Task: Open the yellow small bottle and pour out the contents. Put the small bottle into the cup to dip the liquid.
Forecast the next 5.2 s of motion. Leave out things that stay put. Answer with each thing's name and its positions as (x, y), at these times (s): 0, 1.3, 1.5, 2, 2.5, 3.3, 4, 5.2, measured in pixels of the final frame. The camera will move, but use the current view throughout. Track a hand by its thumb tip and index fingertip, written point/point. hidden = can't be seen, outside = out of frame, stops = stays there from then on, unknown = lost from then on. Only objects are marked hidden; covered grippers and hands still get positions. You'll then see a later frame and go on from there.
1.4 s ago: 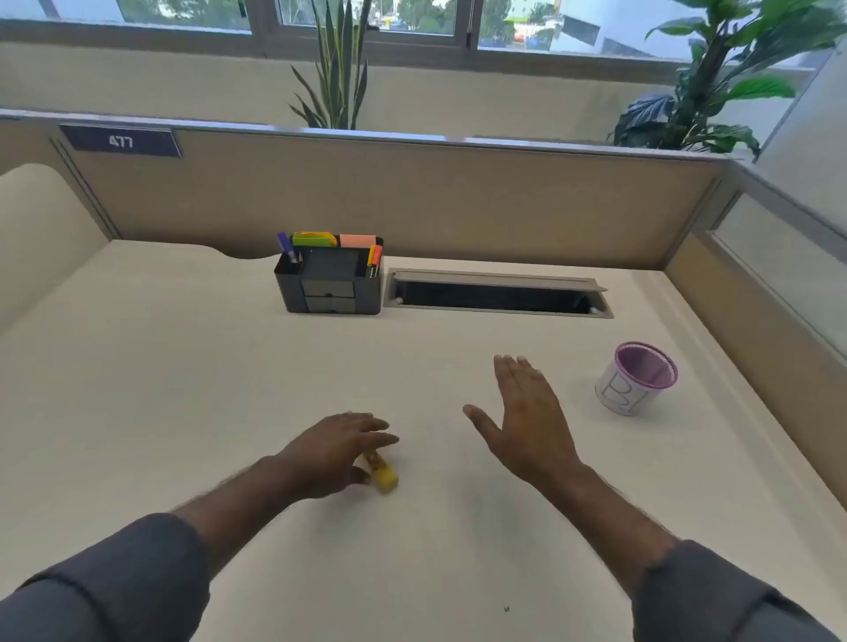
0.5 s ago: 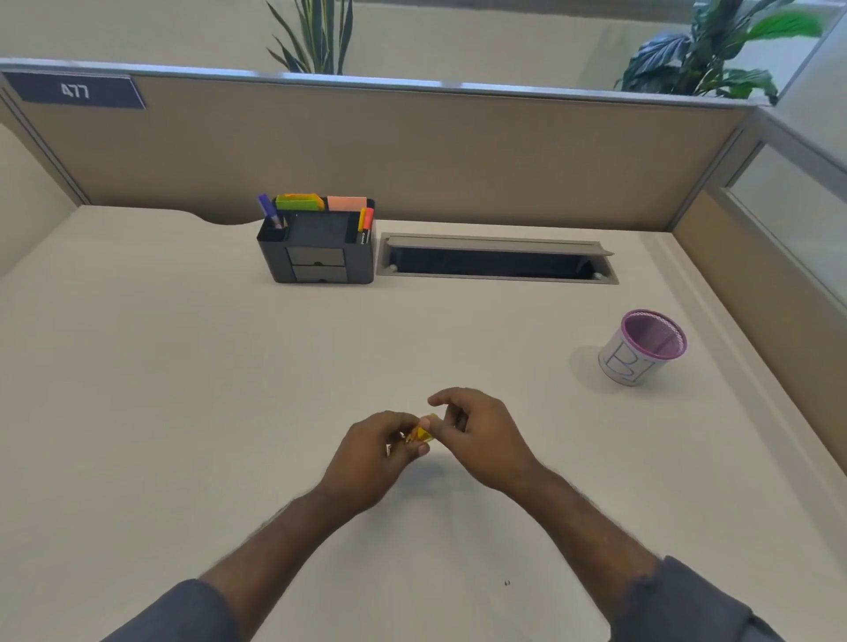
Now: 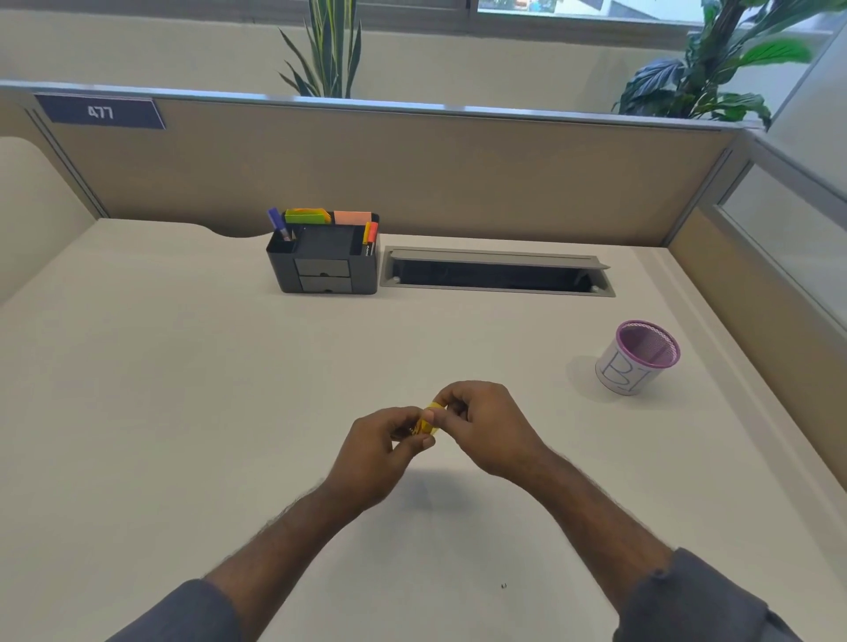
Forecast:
small yellow bottle: (422, 426) hidden hidden (432, 424) (418, 429) (411, 438) (462, 414) (677, 335)
yellow bottle cap: (433, 412) (438, 407) (438, 408) (445, 402) (460, 407) (443, 444) stops
left hand: (427, 438)/(437, 425) (433, 427)/(449, 424) (434, 430)/(448, 425) (430, 438)/(442, 424) (419, 442)/(423, 421) (416, 450)/(421, 429) (468, 428)/(461, 404) (537, 423)/(508, 380)
right hand: (427, 408)/(435, 417) (427, 416)/(434, 410) (429, 418)/(436, 414) (435, 411)/(440, 408) (453, 417)/(454, 401) (441, 448)/(442, 428) (458, 435)/(457, 409) (700, 348)/(683, 328)

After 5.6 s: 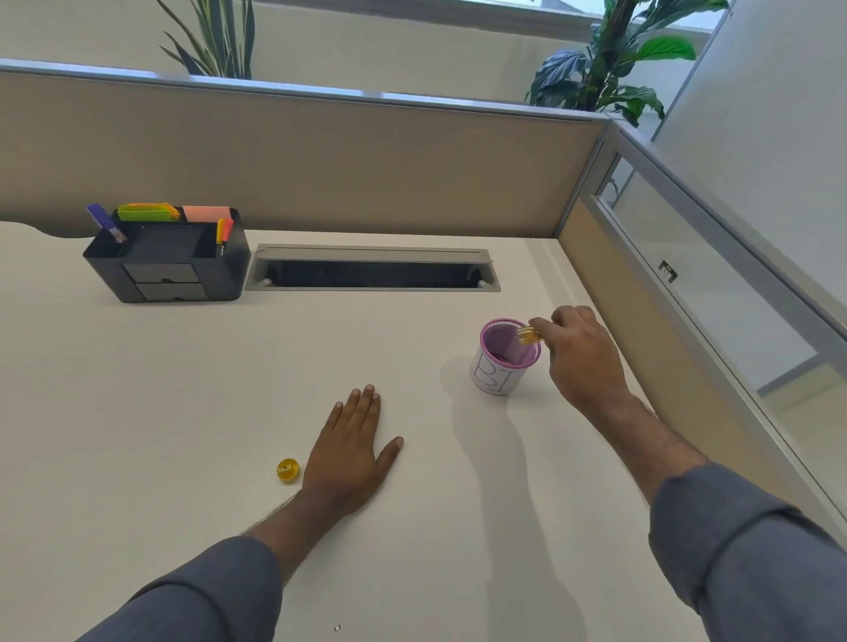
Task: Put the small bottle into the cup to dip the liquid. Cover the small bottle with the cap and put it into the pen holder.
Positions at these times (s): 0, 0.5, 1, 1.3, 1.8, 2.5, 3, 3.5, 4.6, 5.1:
small yellow bottle: (529, 335) (524, 337) (530, 336) (524, 341) (529, 340) (512, 334) (412, 361) (325, 372) (178, 394) (166, 397)
yellow bottle cap: (287, 470) (287, 470) (287, 470) (287, 470) (287, 470) (289, 469) (290, 468) (209, 427) (125, 376) (117, 387)
left hand: (395, 435)/(372, 390) (395, 435)/(372, 390) (395, 435)/(372, 390) (395, 436)/(372, 389) (395, 436)/(371, 390) (371, 412)/(353, 373) (300, 476)/(301, 451) (220, 422)/(229, 407) (110, 385)/(141, 364) (105, 395)/(131, 375)
right hand: (564, 340)/(539, 325) (564, 346)/(539, 331) (572, 346)/(542, 331) (562, 348)/(530, 331) (559, 348)/(530, 330) (508, 347)/(511, 328) (409, 381)/(417, 359) (324, 393)/(325, 370) (188, 412)/(190, 379) (186, 406)/(181, 384)

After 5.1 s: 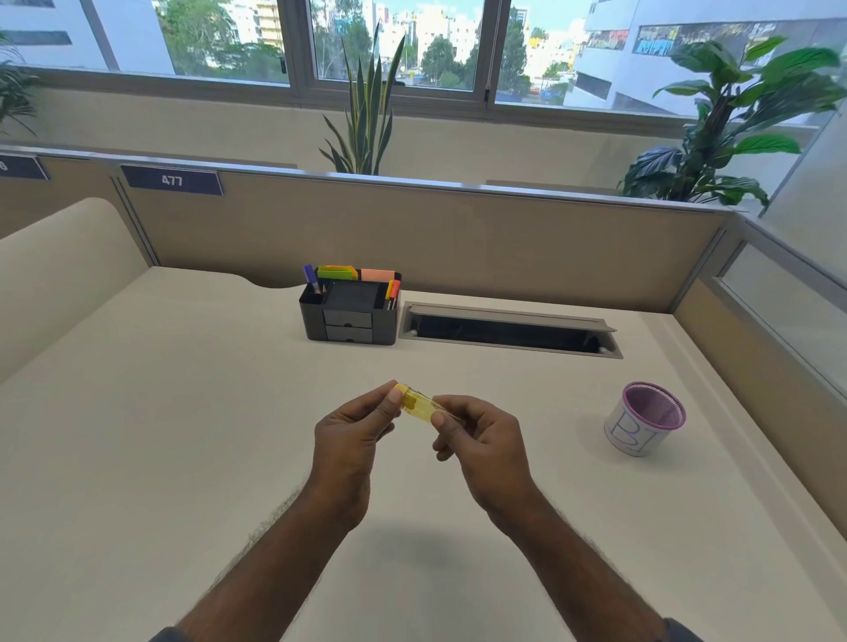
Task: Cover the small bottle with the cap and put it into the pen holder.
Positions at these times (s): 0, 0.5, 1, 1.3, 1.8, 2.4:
small yellow bottle: (422, 406) (432, 403) (418, 403) (403, 387) (358, 324) (314, 283)
yellow bottle cap: (402, 393) (410, 390) (401, 388) (398, 369) (360, 311) (313, 274)
left hand: (396, 398)/(401, 387) (403, 400)/(410, 385) (394, 399)/(401, 381) (391, 376)/(394, 360) (352, 314)/(354, 297) (307, 287)/(312, 271)
right hand: (436, 415)/(432, 398) (438, 414)/(440, 392) (427, 405)/(418, 398) (408, 394)/(404, 388) (348, 322)/(348, 305) (312, 281)/(312, 270)

